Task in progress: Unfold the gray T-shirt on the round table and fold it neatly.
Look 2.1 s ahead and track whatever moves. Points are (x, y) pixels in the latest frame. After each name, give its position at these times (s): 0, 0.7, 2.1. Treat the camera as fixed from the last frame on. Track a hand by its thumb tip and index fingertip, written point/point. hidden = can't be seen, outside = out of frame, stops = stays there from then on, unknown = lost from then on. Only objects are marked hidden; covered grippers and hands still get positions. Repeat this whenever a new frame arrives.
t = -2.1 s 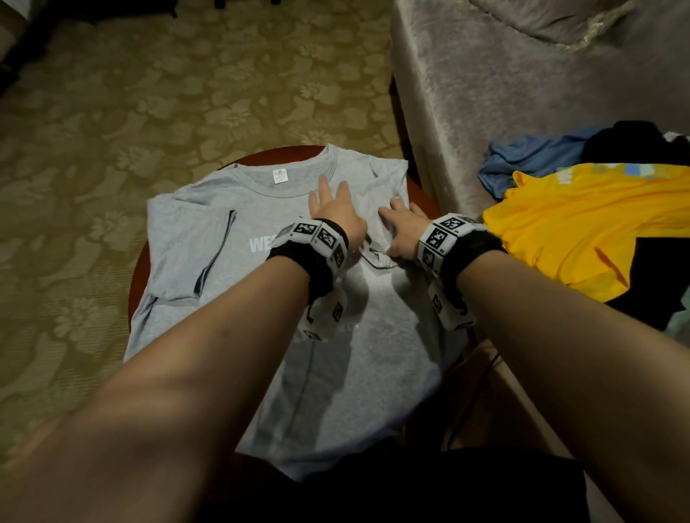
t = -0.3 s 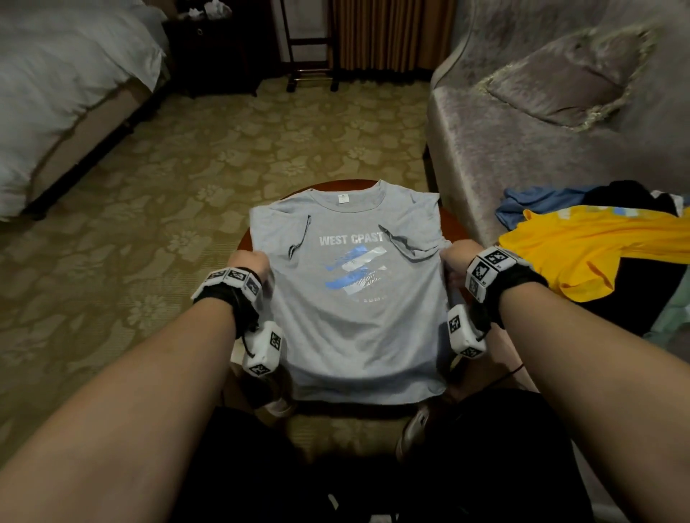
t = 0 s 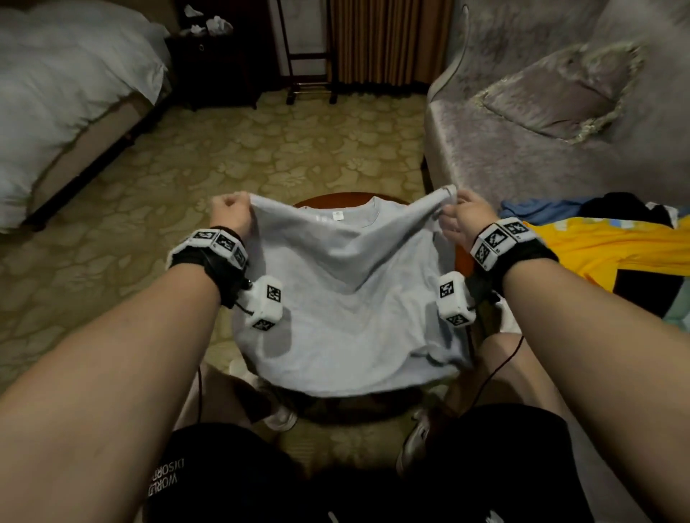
left hand: (244, 197)/(238, 203) (263, 265)/(256, 267) (252, 289)/(226, 283)
right hand: (445, 210)/(441, 200) (430, 277)/(435, 278) (454, 316)/(450, 323)

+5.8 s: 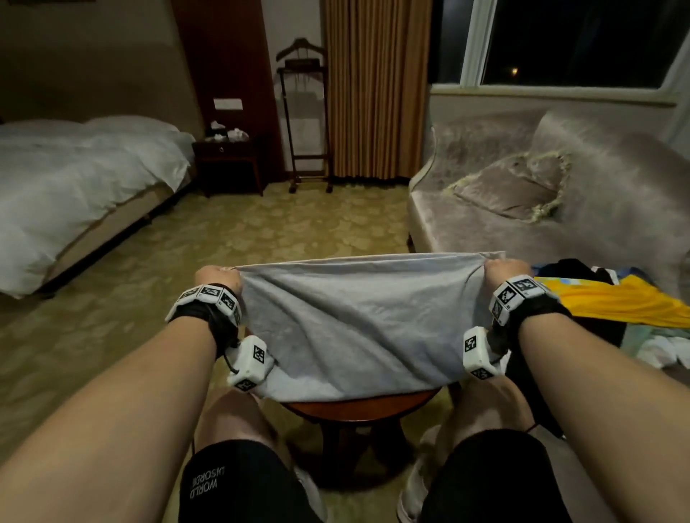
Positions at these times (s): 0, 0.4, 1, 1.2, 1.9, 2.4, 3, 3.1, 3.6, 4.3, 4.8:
gray T-shirt: (361, 324) (353, 329) (347, 324) (345, 326) (345, 319) (346, 321) (347, 321) (346, 320) (344, 319) (356, 318) (399, 322)
left hand: (228, 266)/(233, 269) (251, 277)/(250, 282) (264, 261)/(239, 260) (272, 278)/(271, 281) (307, 351)/(279, 316) (305, 349)/(283, 313) (283, 319)/(267, 325) (285, 318)/(268, 325) (269, 324)/(267, 300) (304, 303)/(300, 292) (416, 289)/(402, 267)
right hand: (490, 259)/(485, 256) (458, 266)/(458, 268) (410, 253)/(421, 249) (401, 270)/(405, 270) (386, 338)/(408, 305) (384, 345)/(411, 311) (349, 353)/(359, 315) (350, 354)/(360, 314) (350, 353)/(359, 313) (408, 312)/(405, 315) (431, 293)/(418, 320)

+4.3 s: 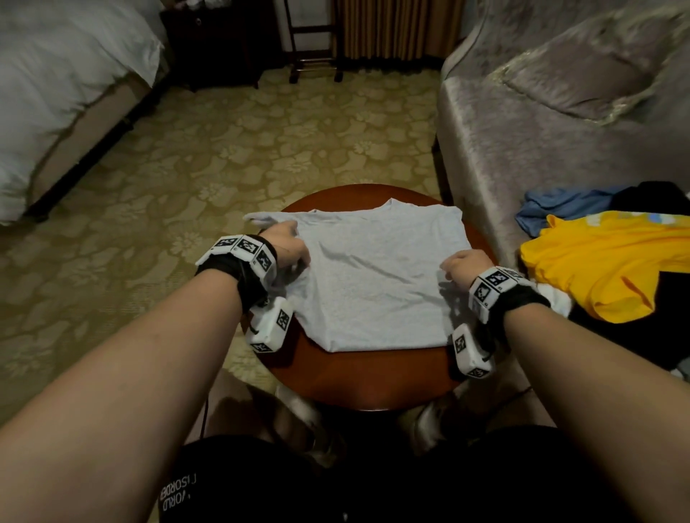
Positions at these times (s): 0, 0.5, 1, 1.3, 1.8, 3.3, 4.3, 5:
gray T-shirt: (375, 276) (432, 283) (421, 264) (415, 273) (384, 269) (359, 260) (408, 262) (407, 260)
left hand: (306, 260)/(301, 243) (461, 244)/(441, 208) (429, 296)/(415, 278) (432, 306)/(401, 268) (371, 329)/(366, 267) (299, 256)/(292, 216) (385, 246)/(382, 222) (393, 255)/(370, 250)
right hand: (443, 267)/(440, 272) (478, 242)/(455, 276) (458, 280)/(466, 281) (448, 261)/(459, 277) (423, 260)/(435, 255) (377, 292)/(389, 259) (421, 244)/(431, 268) (431, 264)/(432, 260)

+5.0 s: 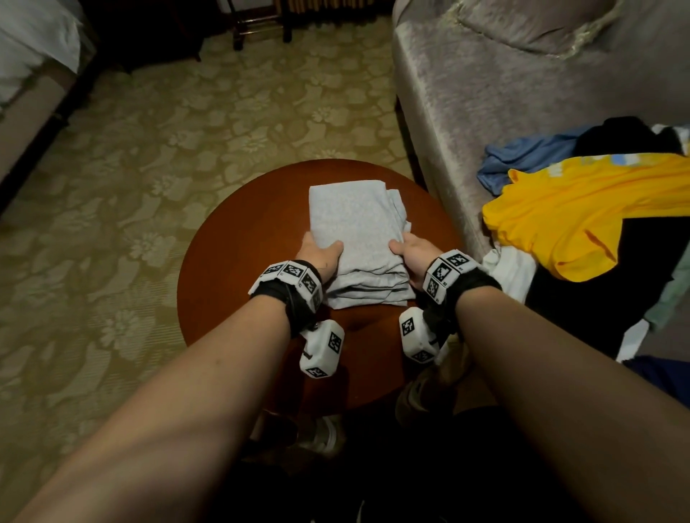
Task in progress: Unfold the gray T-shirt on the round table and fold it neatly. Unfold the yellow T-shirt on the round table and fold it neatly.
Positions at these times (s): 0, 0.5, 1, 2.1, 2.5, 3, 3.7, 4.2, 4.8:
gray T-shirt: (359, 242) (352, 244) (364, 239) (341, 255) (493, 218) outside outside outside outside
left hand: (342, 239)/(320, 236) (344, 254)/(321, 254) (334, 226)/(319, 247) (295, 231)/(293, 216) (394, 163)/(365, 126) outside outside/(678, 346) (660, 289)/(625, 265) (528, 228)/(513, 231)
right hand: (384, 243)/(388, 237) (375, 233)/(395, 234) (393, 235)/(407, 238) (384, 197)/(392, 190) (598, 92)/(614, 74) outside outside outside (612, 231)/(607, 233)

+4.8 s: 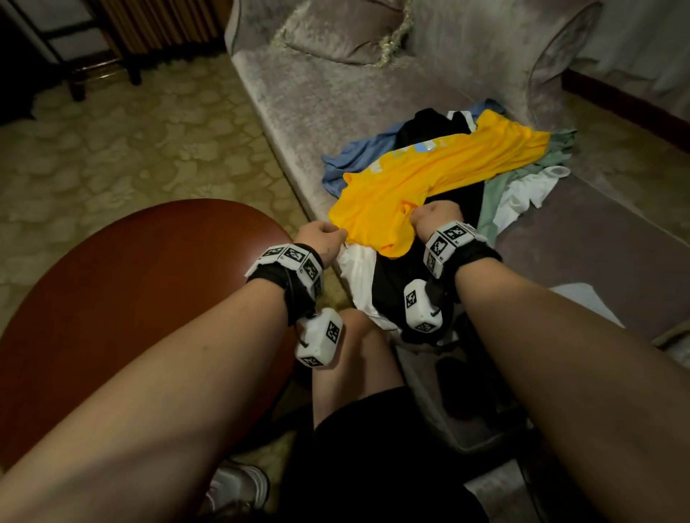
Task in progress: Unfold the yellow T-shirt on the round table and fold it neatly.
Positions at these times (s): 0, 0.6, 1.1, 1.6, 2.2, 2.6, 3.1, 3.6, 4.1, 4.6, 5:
yellow T-shirt: (420, 178) (448, 208) hidden (148, 308) outside outside outside outside outside outside outside
left hand: (344, 228)/(339, 232) (421, 134)/(427, 170) (377, 106)/(322, 36) outside unknown
right hand: (415, 211)/(417, 213) (413, 132)/(399, 94) outside outside outside outside outside outside outside outside/(18, 279) outside

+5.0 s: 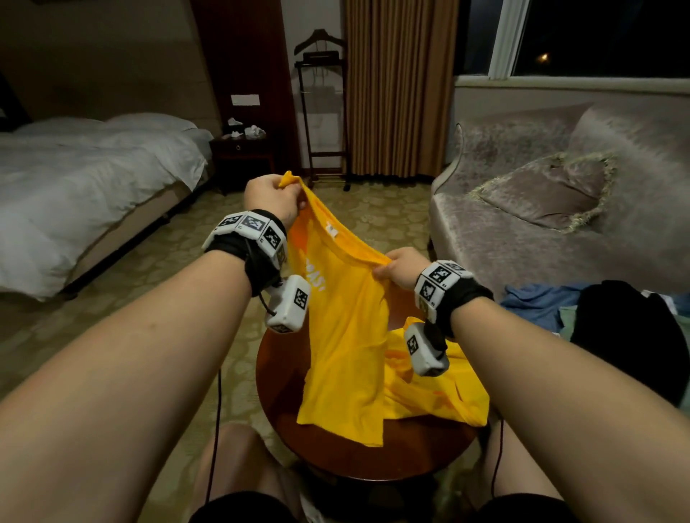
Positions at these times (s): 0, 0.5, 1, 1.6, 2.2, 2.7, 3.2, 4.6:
yellow T-shirt: (350, 334) (352, 262) (376, 216) (404, 314) (400, 344) (386, 363) (378, 369) (370, 380)
left hand: (296, 181)/(306, 192) (233, 95)/(232, 114) outside outside (264, 78)/(263, 93) (309, 216)/(302, 211) (316, 273)/(316, 269) (305, 321)/(289, 332)
right hand: (373, 271)/(379, 275) (438, 110)/(426, 133) outside outside (598, 54)/(575, 71) (484, 205)/(479, 212) (432, 267)/(430, 274) (335, 346)/(344, 310)

